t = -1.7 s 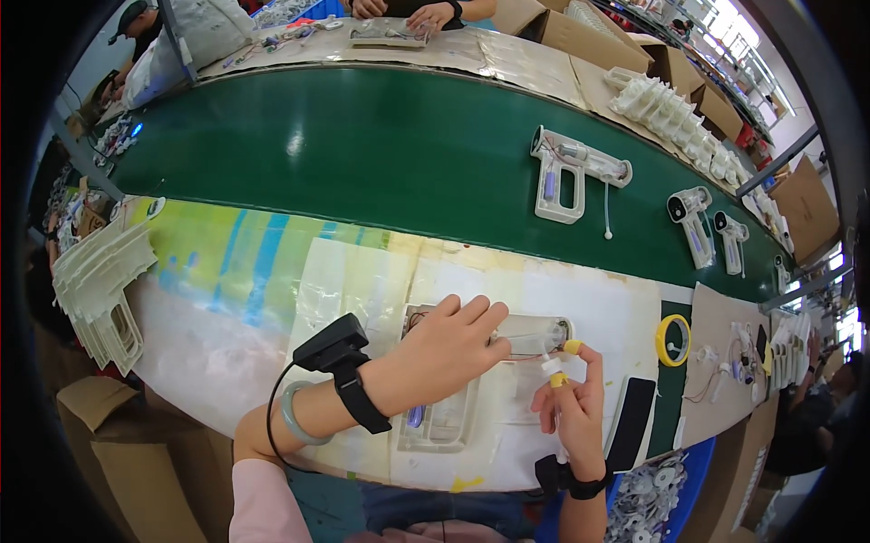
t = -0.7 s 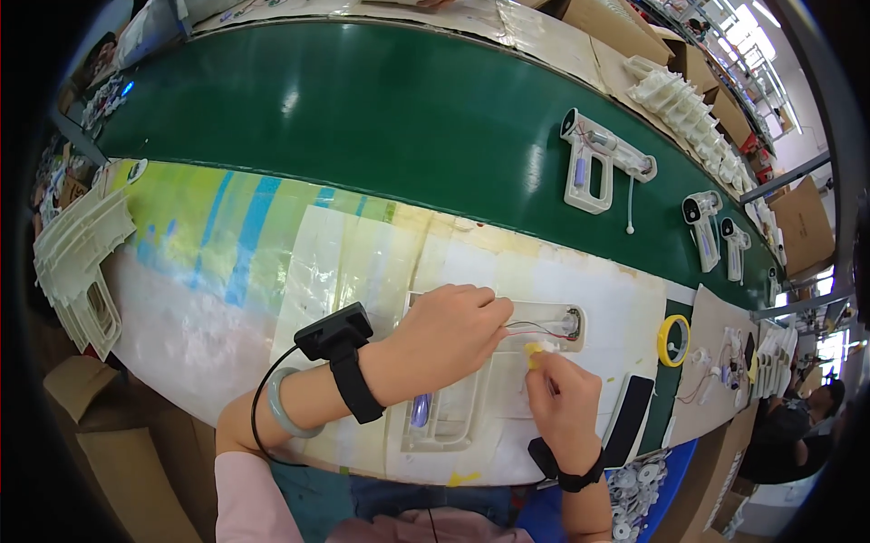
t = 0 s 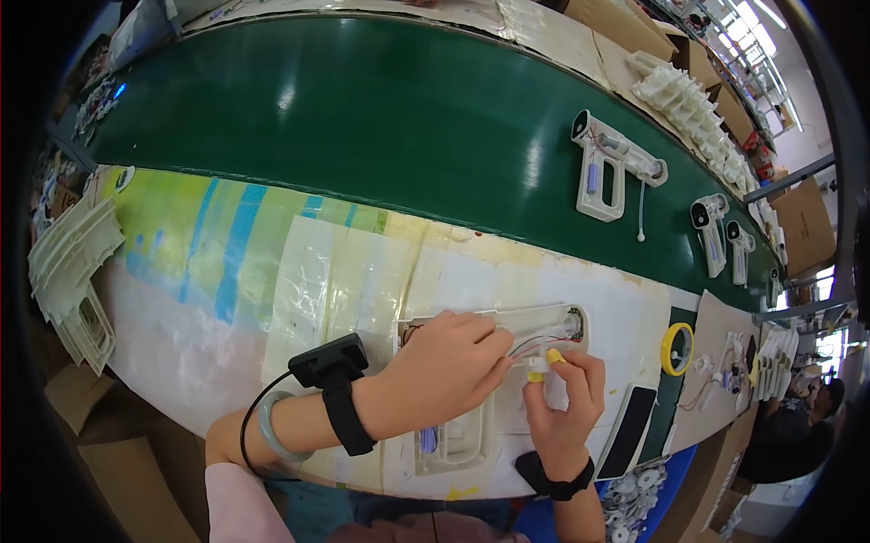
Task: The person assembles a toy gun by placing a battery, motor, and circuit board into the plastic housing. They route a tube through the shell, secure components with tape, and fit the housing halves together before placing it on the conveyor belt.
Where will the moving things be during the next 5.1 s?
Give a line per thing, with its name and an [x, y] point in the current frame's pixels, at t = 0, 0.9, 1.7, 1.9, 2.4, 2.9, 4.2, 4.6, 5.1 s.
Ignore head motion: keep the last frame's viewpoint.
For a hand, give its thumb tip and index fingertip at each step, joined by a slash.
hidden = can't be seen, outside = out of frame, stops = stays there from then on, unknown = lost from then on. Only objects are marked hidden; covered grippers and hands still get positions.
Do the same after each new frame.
toy gun assembly with fitted electronics: [496, 369] [493, 366] [466, 357] [467, 352] [441, 350] [424, 357] [419, 331] [471, 201] [510, 112]
left hand: [505, 365]/[497, 356] [496, 353]/[485, 345] [446, 354]/[456, 338] [444, 348]/[454, 328] [412, 347]/[405, 327] [388, 360]/[384, 359] [353, 311]/[341, 279] [345, 285]/[343, 266] [346, 289]/[346, 274]
right hand: [538, 379]/[550, 362] [541, 376]/[549, 362] [483, 423]/[502, 428] [468, 410]/[493, 411] [431, 410]/[466, 400] [422, 409]/[456, 396] [439, 407]/[462, 403] [488, 263]/[507, 272] [514, 159]/[535, 164]

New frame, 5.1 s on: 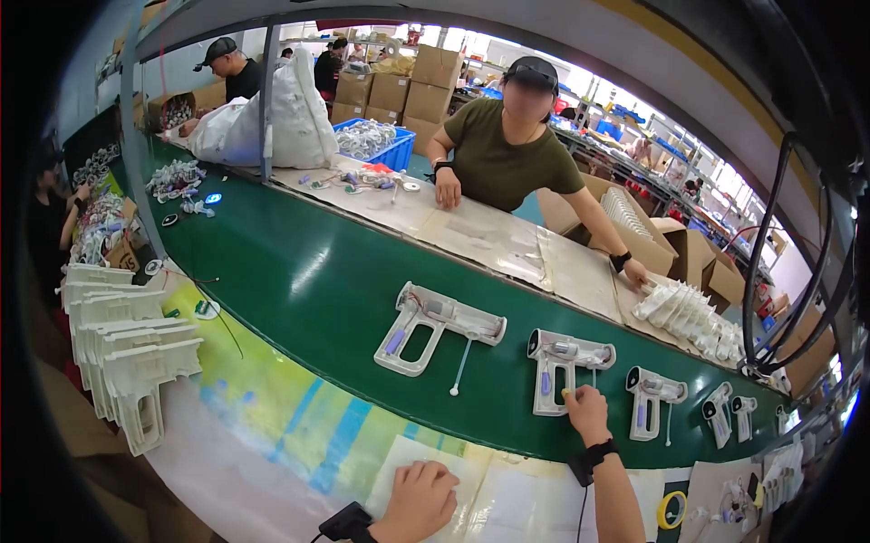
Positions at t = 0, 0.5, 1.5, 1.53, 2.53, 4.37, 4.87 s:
white plastic gun housing half: hidden hidden [136, 352] [136, 351] [485, 534] [468, 533] [467, 532]
left hand: [451, 493]/[453, 483] [438, 491]/[443, 478] [130, 345]/[129, 339] [128, 345]/[127, 341] [421, 493]/[422, 486] [410, 486]/[407, 484] [424, 496]/[421, 494]
right hand: [564, 396]/[577, 398] [512, 526]/[510, 538] [481, 507]/[477, 518] [480, 507]/[476, 518] unknown

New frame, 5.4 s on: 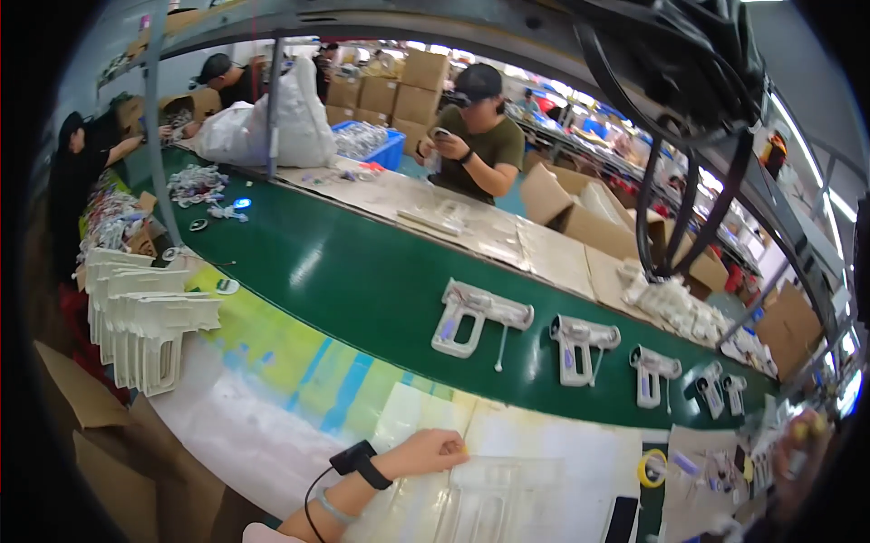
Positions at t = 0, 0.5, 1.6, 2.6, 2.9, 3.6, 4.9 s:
white plastic gun housing half: [492, 489] [490, 489] [490, 489] [473, 508] [469, 511] [467, 507] [475, 483]
wired motor, battery and circuit board set: hidden [554, 385] [535, 398] [461, 471] [458, 468] [453, 467] [463, 482]
left hand: [464, 462]/[458, 455] [480, 385]/[488, 362] [496, 366]/[499, 361] [443, 492]/[450, 453] [448, 492]/[451, 457] [449, 494]/[448, 445] [438, 476]/[432, 443]

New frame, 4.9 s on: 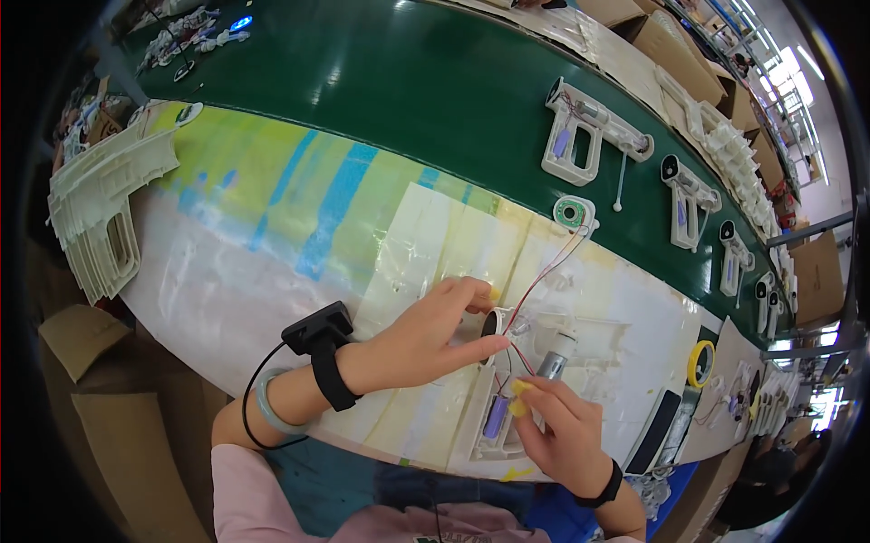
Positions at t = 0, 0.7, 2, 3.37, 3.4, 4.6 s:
white plastic gun housing half: [544, 364] [558, 366] [558, 366] [548, 368] [549, 368] [561, 353]
wired motor, battery and circuit board set: [530, 364] [524, 358] [566, 357] [564, 355] [566, 353] [566, 331]
left hand: [497, 351]/[492, 294] [491, 371]/[484, 353] [516, 362]/[524, 350] [501, 413]/[509, 406] [500, 414]/[509, 405] [544, 340]/[556, 339]
right hand: [514, 424]/[519, 399] [501, 383]/[516, 357] [566, 361]/[604, 314] [602, 374]/[602, 357] [601, 373]/[601, 356] [632, 332]/[633, 314]

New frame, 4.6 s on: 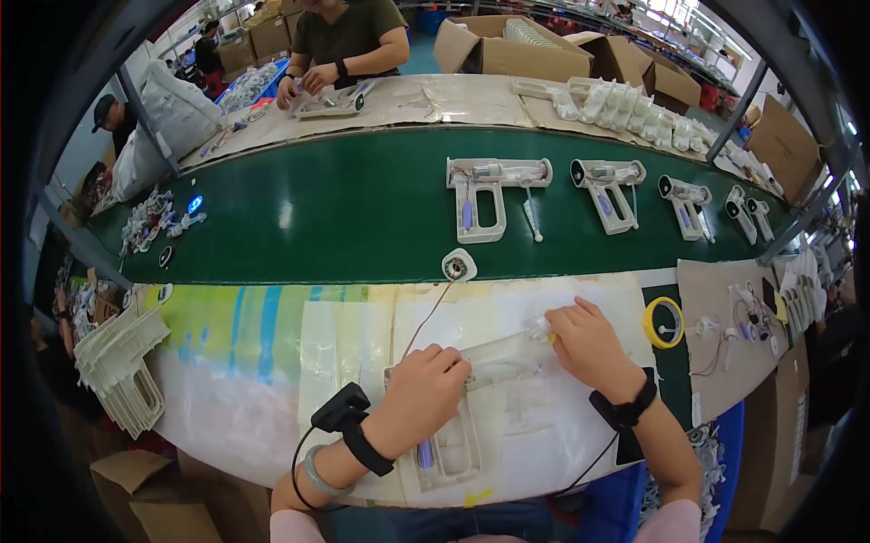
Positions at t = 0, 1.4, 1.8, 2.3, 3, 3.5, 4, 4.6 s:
white plastic gun housing half: [470, 387] [471, 388] [471, 394] [436, 394] [463, 384] [484, 367] [499, 355] [458, 371]
wired motor, battery and circuit board set: [476, 367] [462, 270] [476, 338] [469, 386] [519, 402] hidden hidden [471, 462]
left hand: [453, 381]/[462, 376] [469, 382]/[475, 371] [472, 379]/[473, 369] [502, 477]/[499, 466] [518, 377]/[523, 360] [470, 338]/[486, 327] [479, 384]/[486, 369] [487, 405]/[465, 406]
right hand: [562, 338]/[548, 321] [477, 251]/[478, 246] [507, 348]/[512, 339] [528, 419]/[540, 409] [533, 415]/[539, 406] [518, 389]/[522, 377] [500, 453]/[504, 447] [490, 469]/[497, 460]

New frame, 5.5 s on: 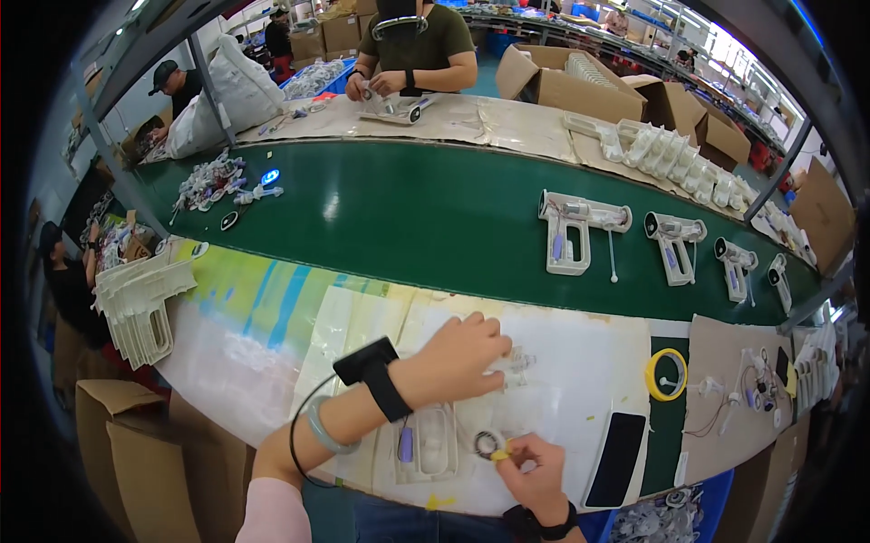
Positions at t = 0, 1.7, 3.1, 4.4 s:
wired motor, battery and circuit board set: [484, 443] [534, 437] [536, 429] [524, 426]
left hand: [491, 371]/[495, 354] [508, 432]/[505, 422] [505, 422]/[500, 413] [485, 409]/[498, 388]
right hand: [495, 456]/[506, 451] [544, 459]/[551, 460] [552, 434]/[561, 421] [533, 439]/[542, 430]

